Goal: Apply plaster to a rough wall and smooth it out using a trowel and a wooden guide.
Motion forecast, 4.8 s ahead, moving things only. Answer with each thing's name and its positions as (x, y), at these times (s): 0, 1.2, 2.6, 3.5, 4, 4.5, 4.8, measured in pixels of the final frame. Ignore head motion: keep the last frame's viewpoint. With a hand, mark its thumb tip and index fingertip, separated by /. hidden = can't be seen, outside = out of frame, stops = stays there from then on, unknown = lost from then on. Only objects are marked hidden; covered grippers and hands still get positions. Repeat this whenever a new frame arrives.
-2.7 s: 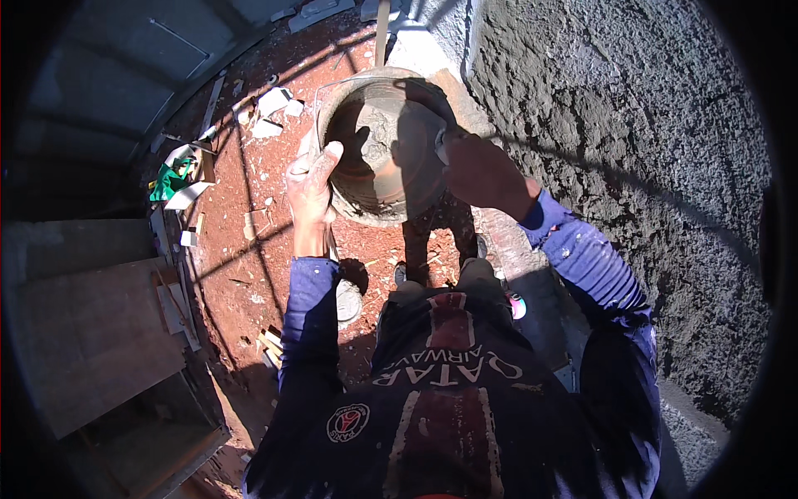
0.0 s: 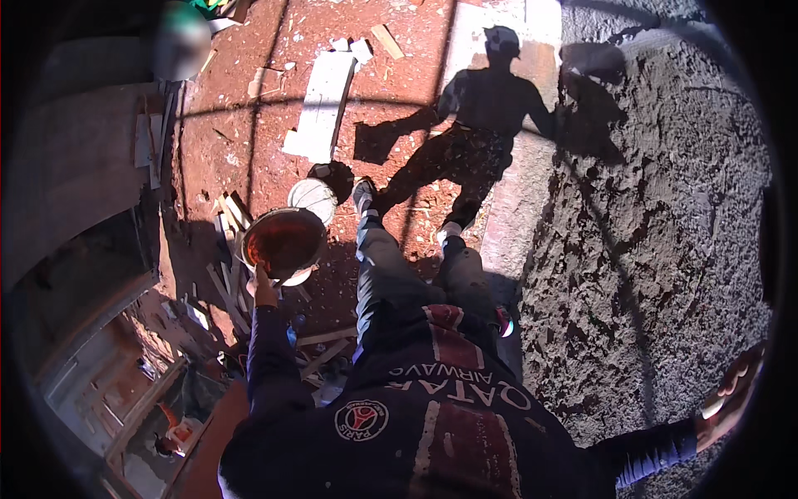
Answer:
mortar-stained bucket: (312, 201) (328, 192) (488, 167) (474, 164) (470, 163) (428, 167) (339, 189)
metal trowel with pale handle: (736, 380) (462, 215) (533, 196) (499, 169) (478, 172) (468, 165) (339, 169)
left hand: (265, 280)/(261, 260) (349, 220)/(334, 219) (499, 189)/(492, 182) (454, 160)/(453, 143) (454, 166)/(453, 157) (408, 182)/(409, 177) (336, 246)/(335, 233)

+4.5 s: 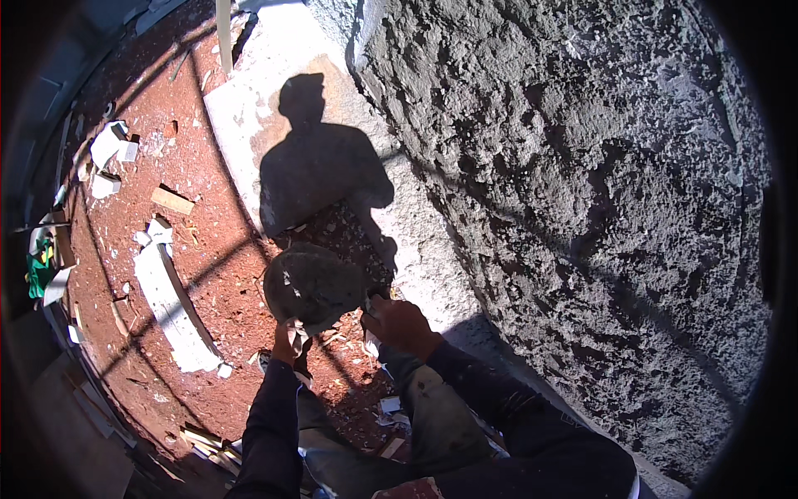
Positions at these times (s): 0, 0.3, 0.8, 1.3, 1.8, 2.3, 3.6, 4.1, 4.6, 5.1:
mortar-stained bucket: (312, 287) (233, 410) (230, 464) (363, 413) (332, 393) (251, 446) (306, 458) (209, 382) (179, 375) (216, 263)
metal trowel with pale handle: (330, 287) outside hidden (414, 390) (376, 427) outside (329, 476) (173, 457) (604, 43) (350, 226)
left hand: (301, 327)/(298, 320) (274, 464)/(262, 456) outside/(264, 498) (335, 459)/(318, 422) (304, 439)/(290, 402) (295, 497)/(280, 486) (284, 495)/(268, 458) (217, 447)/(201, 422) (195, 443)/(189, 436) (183, 338)/(181, 284)
right hand: (366, 318)/(375, 303) outside/(247, 492) unknown

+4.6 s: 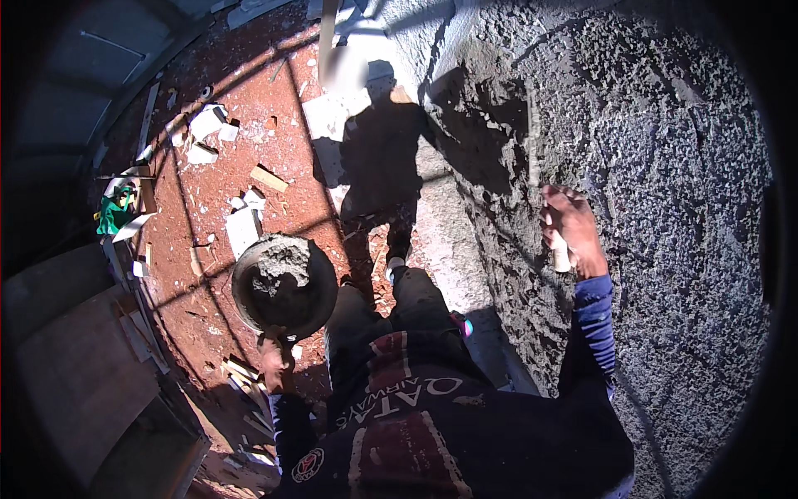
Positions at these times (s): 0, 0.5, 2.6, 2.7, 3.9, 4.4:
mortar-stained bucket: (284, 288) (354, 228) (359, 177) (340, 181) (273, 241) (343, 213)
metal trowel with pale handle: (539, 162) (415, 226) (376, 200) (339, 203) (590, 26) (385, 204)
left hand: (280, 333)/(277, 329) (326, 258)/(327, 234) (325, 213)/(329, 186) (303, 213)/(308, 185) (261, 273)/(260, 267) (317, 250)/(317, 217)
right hand: (550, 190)/(542, 200) (442, 252)/(452, 254) (388, 221)/(401, 225) (341, 235)/(355, 236) (623, 67)/(613, 74) (406, 240)/(413, 235)

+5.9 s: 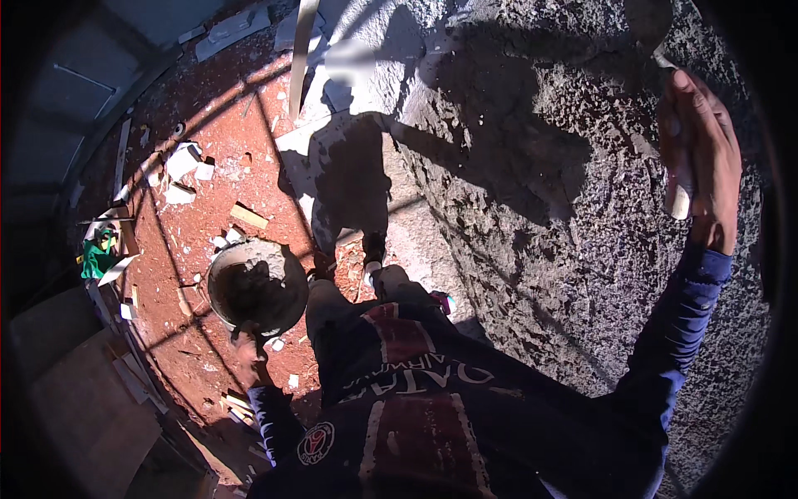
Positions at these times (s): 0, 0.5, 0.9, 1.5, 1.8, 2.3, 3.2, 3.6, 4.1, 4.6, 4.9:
mortar-stained bucket: (257, 288) (301, 214) (283, 188) (288, 162) (290, 189) (264, 279) (332, 288) (300, 299) (262, 351) (366, 333) (364, 339)
metal trowel with pale handle: (651, 31) (433, 110) (470, 109) (523, 47) (372, 138) (513, 160) (343, 307) (308, 305) (512, 224) (406, 326) (368, 355)
left hand: (259, 334)/(255, 323) (277, 244)/(275, 230) (248, 206)/(260, 183) (255, 179)/(263, 160) (258, 212)/(261, 192) (243, 307)/(244, 303) (305, 314)/(306, 294) (277, 329)/(272, 310) (257, 388)/(256, 381) (347, 359)/(339, 336) (344, 365)/(339, 340)
right hand: (679, 82)/(657, 86) (428, 159)/(446, 156) (459, 167)/(479, 146) (536, 103)/(552, 106) (371, 181)/(390, 183) (528, 209)/(523, 210) (363, 352)/(377, 335) (335, 342)/(344, 328) (523, 248)/(517, 252) (428, 347)/(433, 337) (380, 379)/(391, 370)

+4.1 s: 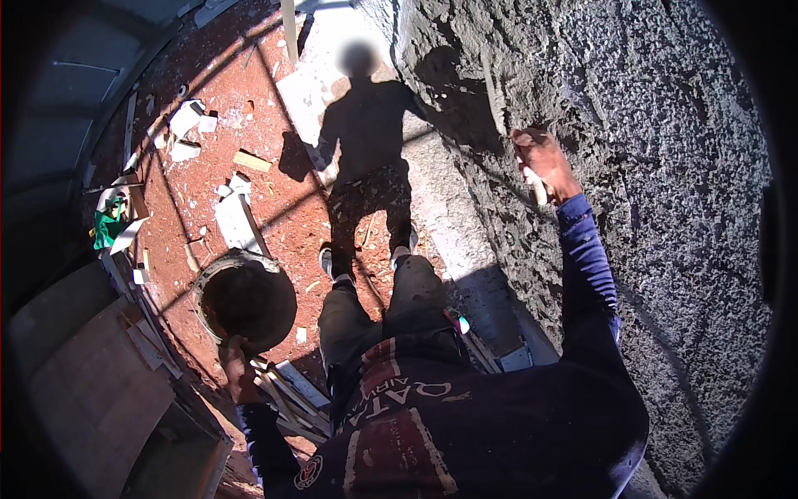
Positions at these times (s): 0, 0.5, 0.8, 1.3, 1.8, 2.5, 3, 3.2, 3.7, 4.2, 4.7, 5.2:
mortar-stained bucket: (246, 302) (351, 266) (343, 269) (293, 299) (284, 344) (393, 313) (356, 335) (327, 344) (315, 364) (329, 387) (329, 389) (289, 386)
metal trowel with pale handle: (500, 106) (395, 250) (354, 290) (301, 298) (557, 127) (385, 335) (362, 354) (344, 390) (682, 362) (374, 351) (344, 391) (304, 429)
left hand: (241, 343)/(241, 337) (333, 299)/(322, 273) (325, 304)/(318, 274) (283, 332)/(274, 316) (286, 385)/(284, 376) (365, 343)/(357, 318) (337, 363)/(327, 338) (316, 380)/(311, 370) (294, 392)/(291, 383) (314, 393)/(309, 385) (319, 388)/(317, 381) (272, 410)/(265, 404)
right hand: (519, 132)/(514, 141) (425, 276)/(430, 263) (370, 319)/(384, 309) (331, 332)/(344, 323) (575, 178)/(569, 181) (396, 360)/(406, 356) (388, 387)/(398, 377) (395, 397)/(397, 388) (642, 388)/(633, 383) (422, 374)/(422, 364) (365, 408)/(365, 398) (365, 432)/(362, 418)

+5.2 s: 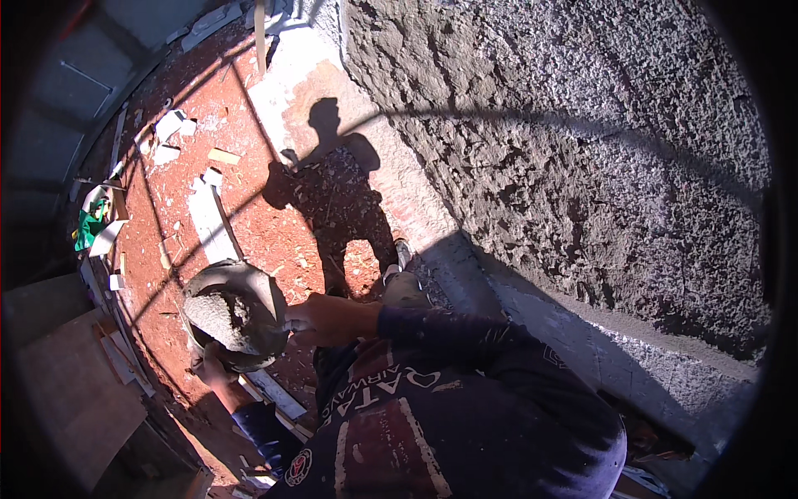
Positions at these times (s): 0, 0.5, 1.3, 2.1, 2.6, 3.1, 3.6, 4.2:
mortar-stained bucket: (234, 316) (272, 279) (284, 215) (242, 256) (297, 201) (283, 170) (236, 196) (205, 232)
metal trowel with pale handle: (228, 319) (622, 108) (289, 246) (270, 228) (446, 136) (331, 181) (243, 205) (387, 24)
left hand: (212, 343)/(206, 334) (238, 302)/(232, 296) (266, 222)/(273, 204) (212, 274)/(201, 266) (266, 205)/(264, 203) (279, 148)/(278, 145) (197, 203)/(199, 193) (173, 245)/(170, 241)
right hand: (302, 335)/(301, 322) (624, 186)/(618, 179) (300, 275)/(310, 261) (357, 234)/(358, 232) (519, 196)/(527, 179) (336, 198)/(357, 201) (270, 238)/(284, 230) (422, 58)/(423, 65)

